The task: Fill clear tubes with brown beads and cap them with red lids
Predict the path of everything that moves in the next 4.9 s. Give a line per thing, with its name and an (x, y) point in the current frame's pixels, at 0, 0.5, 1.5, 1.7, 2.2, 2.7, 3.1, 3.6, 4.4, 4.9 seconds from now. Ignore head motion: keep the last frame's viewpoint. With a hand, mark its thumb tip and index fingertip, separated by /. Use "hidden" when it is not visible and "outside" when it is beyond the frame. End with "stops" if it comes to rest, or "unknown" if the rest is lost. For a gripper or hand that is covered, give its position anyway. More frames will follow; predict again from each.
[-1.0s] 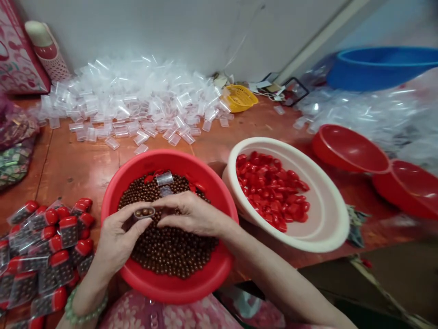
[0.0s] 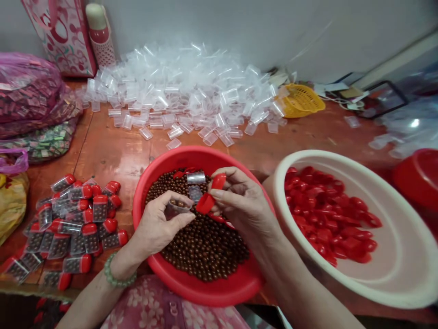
clear plastic tube: (179, 206) (168, 198) (183, 206) (180, 202) (175, 194) (176, 199) (177, 202) (174, 199) (174, 204) (167, 202)
red plastic lid: (211, 195) (189, 198) (198, 192) (199, 190) (196, 187) (195, 189) (187, 192) (200, 187) (176, 191) (169, 190)
left hand: (195, 215)/(191, 206) (186, 203)/(179, 199) (191, 217)/(195, 204) (189, 210)/(190, 199) (185, 207)/(191, 197) (184, 204)/(189, 196) (188, 211)/(196, 199) (183, 207)/(190, 199) (184, 210)/(193, 199) (175, 203)/(178, 208)
right hand: (210, 190)/(214, 179) (187, 195)/(184, 185) (199, 195)/(197, 185) (200, 192)/(198, 181) (198, 189)/(195, 178) (197, 191)/(192, 178) (189, 195)/(181, 183) (202, 190)/(196, 181) (178, 197)/(176, 192) (163, 217)/(167, 180)

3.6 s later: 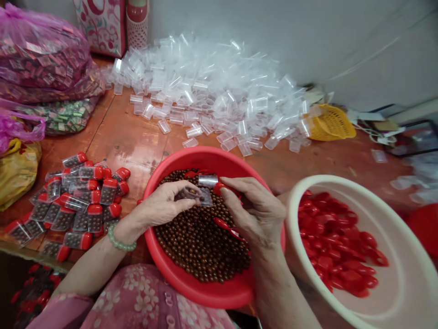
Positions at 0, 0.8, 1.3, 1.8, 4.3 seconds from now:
clear plastic tube: (188, 194) (187, 199) (184, 196) (187, 196) (177, 206)
red plastic lid: (219, 187) (194, 186) (187, 184) (193, 189) (180, 188)
left hand: (197, 203)/(205, 197) (198, 207)/(209, 198) (197, 197)/(193, 203) (199, 204)/(197, 204) (179, 184)/(183, 199)
right hand: (221, 190)/(217, 179) (195, 193)/(195, 187) (173, 210)/(188, 173) (188, 203)/(192, 182) (167, 209)/(172, 190)

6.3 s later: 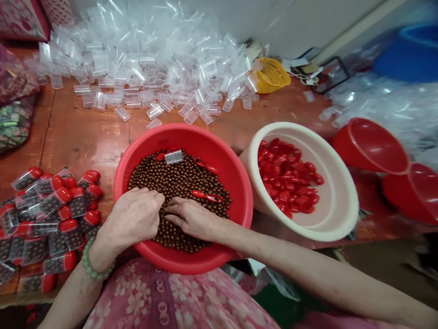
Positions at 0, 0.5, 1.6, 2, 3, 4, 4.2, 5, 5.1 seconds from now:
clear plastic tube: hidden (176, 209) (169, 192) (160, 190) (174, 188) (150, 184) (151, 184) (157, 188) (158, 189)
red plastic lid: (205, 196) (205, 196) (205, 196) (201, 194) (196, 192) (175, 183) (171, 186) (162, 176) (160, 176)
left hand: (155, 208)/(158, 212) (180, 224)/(176, 208) (174, 201)/(173, 193) (171, 196)/(168, 191) (177, 199)/(179, 189) (167, 185)/(164, 179) (168, 188)/(164, 180) (171, 196)/(174, 186) (171, 199)/(176, 186)
right hand: (165, 216)/(165, 224) (165, 184)/(156, 203) (184, 176)/(179, 176) (172, 190)/(158, 185) (195, 194)/(198, 197) (183, 187)/(178, 177) (175, 192)/(164, 181) (168, 180)/(160, 175) (167, 181)/(159, 176)

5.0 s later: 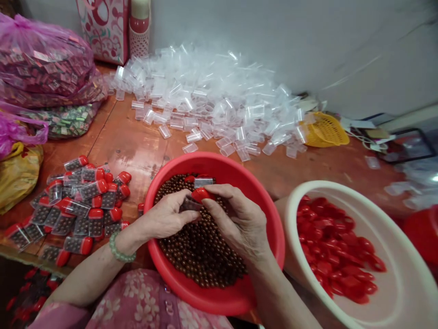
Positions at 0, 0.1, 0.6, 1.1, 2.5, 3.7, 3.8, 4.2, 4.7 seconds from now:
clear plastic tube: (191, 204) (191, 205) (191, 207) (188, 205) (70, 189) (77, 207) stops
red plastic lid: (200, 195) (199, 194) (197, 197) (193, 196) (87, 193) (92, 208) stops
clear plastic tube: (203, 183) (203, 183) (203, 183) (203, 183) (200, 182) (184, 229) (187, 229) (190, 223) (191, 210)
left hand: (202, 216)/(206, 208) (201, 218)/(209, 208) (200, 219)/(205, 214) (204, 220)/(199, 215) (89, 188)/(91, 185) (178, 220)/(183, 219) (179, 232)/(188, 222) (195, 225)/(198, 222) (196, 216)/(202, 208)
right hand: (204, 200)/(200, 193) (203, 201)/(200, 194) (201, 204)/(196, 200) (182, 217)/(188, 189) (205, 184)/(199, 178) (183, 221)/(186, 221) (186, 219)/(188, 220) (184, 218)/(185, 224) (197, 181)/(191, 179)

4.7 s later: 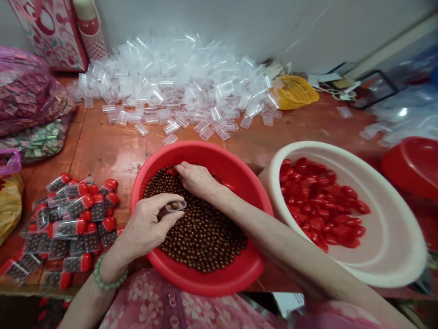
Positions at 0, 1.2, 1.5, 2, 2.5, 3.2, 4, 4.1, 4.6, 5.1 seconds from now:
clear plastic tube: (174, 207) (163, 193) (161, 193) (157, 194) (157, 193) (162, 194) (159, 193) (159, 195) (159, 197) (162, 192)
red plastic lid: (172, 171) (187, 196) (184, 213) (179, 205) (178, 214) (209, 193) hidden hidden hidden hidden
left hand: (179, 211)/(184, 202) (178, 201)/(180, 191) (181, 201)/(183, 192) (179, 203)/(176, 193) (181, 203)/(177, 194) (155, 174)/(180, 190) (154, 173)/(178, 189) (154, 174)/(179, 190) (156, 175)/(179, 191) (177, 200)/(183, 189)
right hand: (181, 174)/(176, 173) (184, 195)/(170, 180) (181, 209)/(168, 177) (185, 200)/(170, 187) (193, 208)/(171, 202) (204, 185)/(198, 182) (182, 226)/(183, 231) (181, 217)/(180, 220) (167, 183)/(166, 188) (184, 176)/(179, 179)

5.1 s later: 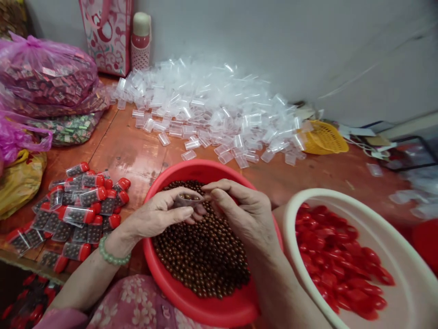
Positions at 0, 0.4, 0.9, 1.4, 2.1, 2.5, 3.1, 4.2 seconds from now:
clear plastic tube: (188, 200) (189, 201) (184, 194) (175, 191) (173, 190) (179, 192) (180, 196) (173, 196)
red plastic lid: hidden (230, 193) (211, 190) (195, 188) (190, 186) (200, 186) (205, 181) (176, 182)
left hand: (199, 212)/(204, 203) (206, 214)/(203, 205) (213, 203)/(208, 202) (201, 196)/(199, 190) (198, 197)/(196, 193) (199, 206)/(201, 198) (173, 168)/(204, 199) (166, 165)/(182, 197)
right hand: (208, 191)/(202, 193) (208, 191)/(213, 183) (199, 186)/(197, 176) (196, 192)/(200, 172) (192, 194)/(192, 182) (203, 186)/(202, 177) (210, 180)/(207, 169) (180, 190)/(179, 180)

